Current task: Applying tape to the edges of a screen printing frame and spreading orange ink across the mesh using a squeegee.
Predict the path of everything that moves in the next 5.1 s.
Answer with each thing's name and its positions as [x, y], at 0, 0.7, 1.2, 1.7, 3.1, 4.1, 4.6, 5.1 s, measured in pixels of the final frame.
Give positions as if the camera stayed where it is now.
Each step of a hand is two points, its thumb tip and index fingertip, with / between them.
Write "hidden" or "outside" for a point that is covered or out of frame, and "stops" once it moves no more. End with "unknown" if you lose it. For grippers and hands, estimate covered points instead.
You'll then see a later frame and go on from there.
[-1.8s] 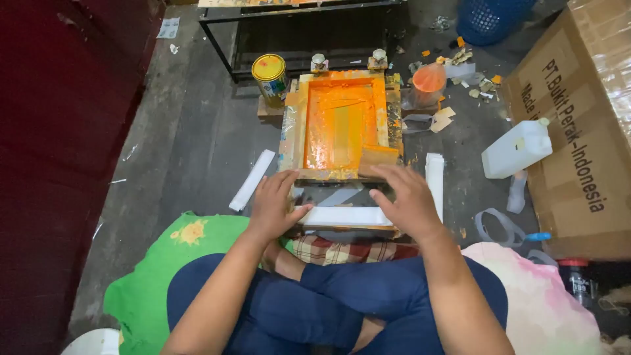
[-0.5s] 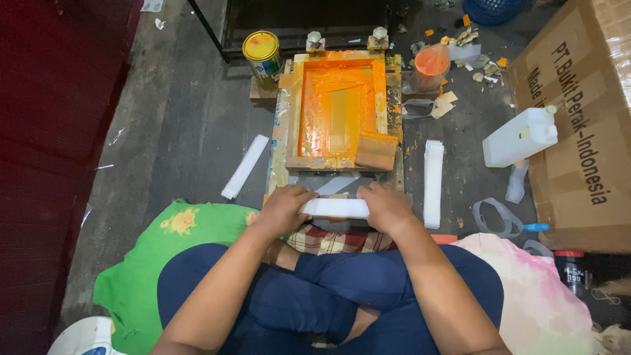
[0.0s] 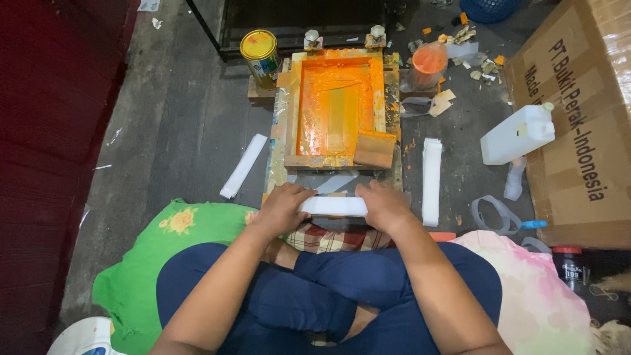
left hand: [306, 215]/[314, 194] [307, 214]/[314, 196] [307, 215]/[309, 196] [308, 214]/[310, 194] [303, 209]/[308, 192] [303, 209]/[303, 195] [304, 202]/[300, 199] [302, 191]/[299, 189]
right hand: [370, 216]/[360, 198] [370, 215]/[360, 198] [370, 216]/[361, 198] [370, 212]/[359, 193] [371, 211]/[363, 193] [369, 213]/[366, 197] [370, 209]/[368, 196] [368, 192]/[370, 195]

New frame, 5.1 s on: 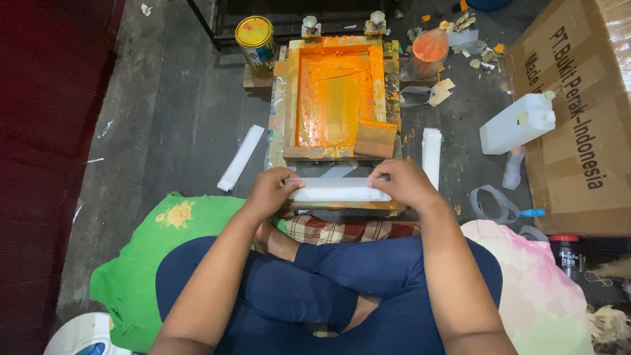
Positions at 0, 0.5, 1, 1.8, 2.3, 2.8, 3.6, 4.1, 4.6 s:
translucent plastic strip: [336, 182] [331, 166] [328, 164] [329, 182] [337, 185] [319, 145] [288, 166] stops
left hand: [302, 183]/[299, 181] [288, 166]/[290, 160] [282, 162]/[281, 158] [278, 173]/[277, 174] [294, 177]/[295, 177] [282, 144]/[289, 140] [318, 166]/[327, 152] [326, 166]/[334, 155] [316, 159]/[330, 159]
right hand: [370, 183]/[372, 186] [372, 167]/[370, 159] [370, 161]/[371, 155] [374, 186]/[380, 184] [379, 190]/[386, 190] [360, 159]/[367, 157] [335, 169]/[340, 168] [320, 168]/[325, 166] [334, 174]/[338, 172]

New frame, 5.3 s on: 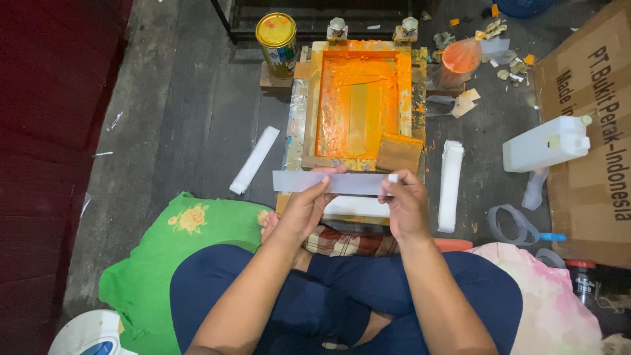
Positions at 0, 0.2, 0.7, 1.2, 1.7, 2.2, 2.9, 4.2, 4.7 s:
translucent plastic strip: [335, 183] [346, 181] [361, 177] [367, 175] [375, 173] [377, 174] [397, 196] [404, 199] [379, 190]
left hand: [328, 176]/[335, 171] [327, 178]/[333, 172] [323, 173]/[328, 165] [317, 168]/[323, 163] [316, 168]/[318, 161] [317, 171]/[319, 161] [335, 184]/[331, 178] [339, 187]/[338, 185] [320, 176]/[320, 178]
right hand: [384, 181]/[390, 183] [395, 177]/[400, 180] [414, 172]/[416, 174] [421, 169]/[423, 171] [429, 168]/[430, 169] [425, 171]/[418, 159] [362, 188]/[361, 173] [363, 190]/[358, 182] [368, 185]/[366, 176]

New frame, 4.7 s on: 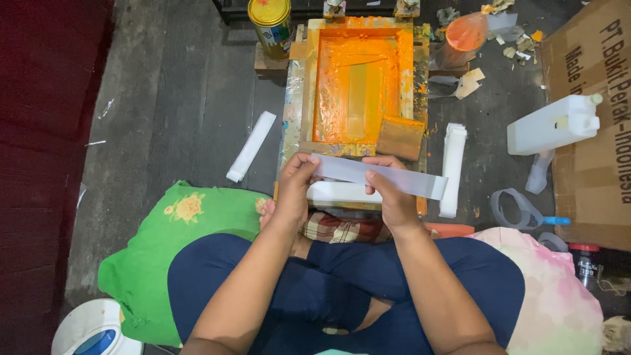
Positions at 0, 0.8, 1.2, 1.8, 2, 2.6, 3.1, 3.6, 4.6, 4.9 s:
translucent plastic strip: [380, 176] [356, 170] [337, 165] [330, 161] [329, 160] [328, 158] [309, 171] [298, 180] [306, 173] [317, 169]
left hand: [318, 162]/[318, 164] [295, 155]/[296, 156] [278, 153]/[279, 154] [272, 151]/[272, 153] [271, 151]/[271, 152] [297, 149]/[303, 143] [339, 171]/[341, 149] [347, 180]/[358, 165] [335, 165]/[346, 158] [331, 160]/[341, 154]
right hand: [368, 170]/[365, 161] [369, 170]/[368, 160] [378, 166]/[376, 155] [380, 163]/[377, 150] [380, 162]/[377, 150] [382, 162]/[377, 150] [361, 171]/[357, 162] [350, 176]/[349, 182] [357, 172]/[358, 181] [368, 164]/[367, 173]

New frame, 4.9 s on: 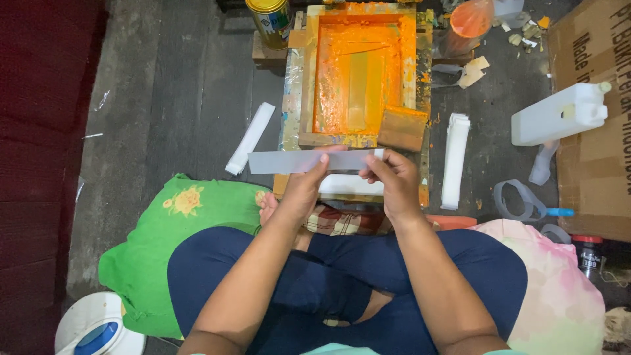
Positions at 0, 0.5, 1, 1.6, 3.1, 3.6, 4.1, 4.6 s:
translucent plastic strip: [317, 161] [340, 151] [355, 147] [355, 140] [369, 143] [387, 160] [401, 169] [398, 172]
left hand: [331, 151]/[341, 145] [322, 143]/[326, 137] [309, 138]/[312, 144] [301, 143]/[304, 138] [307, 147]/[308, 133] [325, 155]/[318, 129] [343, 169]/[336, 138] [349, 177]/[344, 141]
right hand: [369, 155]/[368, 165] [393, 148]/[391, 154] [410, 144]/[412, 142] [408, 145]/[412, 145] [402, 150]/[419, 124] [374, 155]/[383, 132] [358, 165]/[358, 148] [355, 168]/[354, 156]

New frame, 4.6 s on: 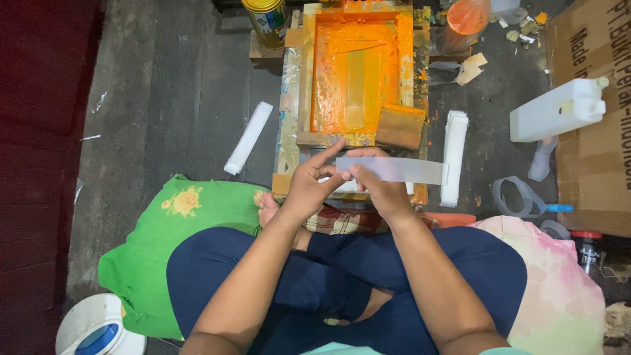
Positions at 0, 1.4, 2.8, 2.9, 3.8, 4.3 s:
translucent plastic strip: [396, 170] [375, 165] [320, 149] [319, 149] [322, 145] [310, 157]
left hand: [347, 176]/[341, 140] [317, 158]/[313, 135] [266, 145]/[254, 134] [265, 144]/[253, 133] [272, 137]/[273, 122] [324, 157]/[329, 133]
right hand: [353, 167]/[352, 154] [359, 160]/[359, 150] [368, 154]/[367, 143] [369, 154]/[367, 143] [378, 151]/[372, 139] [362, 157]/[359, 148]

